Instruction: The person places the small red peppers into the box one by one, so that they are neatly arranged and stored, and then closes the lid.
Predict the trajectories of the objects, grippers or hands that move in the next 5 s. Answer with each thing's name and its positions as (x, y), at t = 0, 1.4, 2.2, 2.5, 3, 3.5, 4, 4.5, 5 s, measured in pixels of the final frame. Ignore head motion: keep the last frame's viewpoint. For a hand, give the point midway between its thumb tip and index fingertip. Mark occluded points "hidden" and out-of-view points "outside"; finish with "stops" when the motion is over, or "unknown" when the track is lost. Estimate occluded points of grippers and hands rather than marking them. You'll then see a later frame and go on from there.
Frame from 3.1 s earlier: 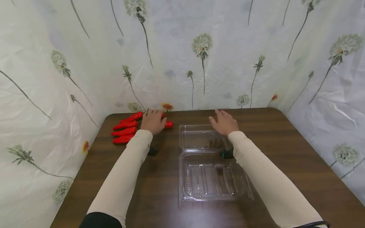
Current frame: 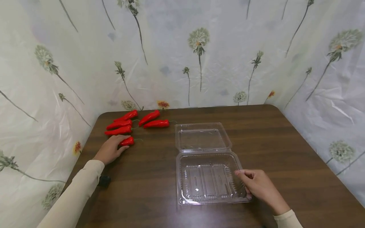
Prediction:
small red pepper: (124, 142) (157, 147) (182, 152) (193, 155) (207, 163) (210, 165) (211, 167) (213, 167) (213, 170)
left hand: (138, 141) (172, 146) (194, 151) (205, 155) (218, 163) (220, 164) (220, 166) stops

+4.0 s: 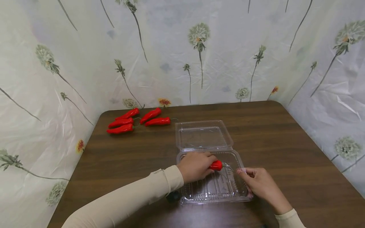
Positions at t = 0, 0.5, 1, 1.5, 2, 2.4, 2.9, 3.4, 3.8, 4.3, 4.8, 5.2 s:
left hand: (221, 164) (222, 165) (221, 167) (220, 166) (220, 166) (221, 162) (204, 150) (175, 136) (155, 129) (141, 126) (136, 127) (136, 128)

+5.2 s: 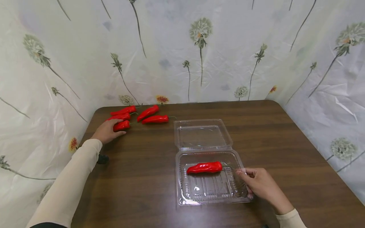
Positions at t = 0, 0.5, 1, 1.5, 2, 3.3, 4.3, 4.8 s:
small red pepper: (120, 126) (121, 130) (133, 135) (152, 142) (165, 147) (199, 165) (213, 173) (212, 176)
left hand: (133, 126) (136, 129) (148, 133) (165, 141) (176, 146) (209, 163) (220, 172) (220, 175)

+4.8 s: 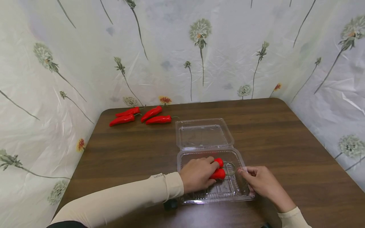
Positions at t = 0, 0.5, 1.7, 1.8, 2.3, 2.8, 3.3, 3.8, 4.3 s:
small red pepper: (214, 174) (215, 177) (210, 186) stops
left hand: (222, 173) (223, 174) (192, 127) (187, 123) (176, 118) (177, 119) (175, 121) (175, 123) (174, 124)

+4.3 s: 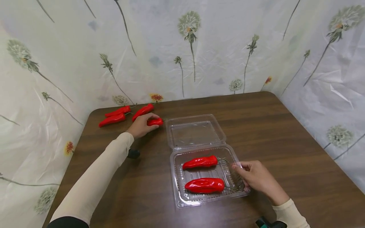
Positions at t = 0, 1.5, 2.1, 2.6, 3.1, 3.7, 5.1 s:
small red pepper: (153, 122) (182, 134) (191, 144) (197, 151) (205, 158) (206, 166) (207, 171)
left hand: (167, 122) (195, 134) (204, 144) (210, 151) (217, 158) (218, 167) (218, 168)

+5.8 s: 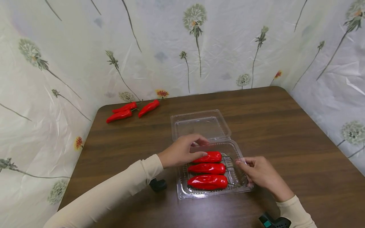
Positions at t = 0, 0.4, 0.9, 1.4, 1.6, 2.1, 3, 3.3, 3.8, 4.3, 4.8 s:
left hand: (213, 148) (197, 132) (184, 121) (177, 114) (174, 110) (166, 107) (162, 107) (162, 106) (161, 107) (162, 108) (164, 107)

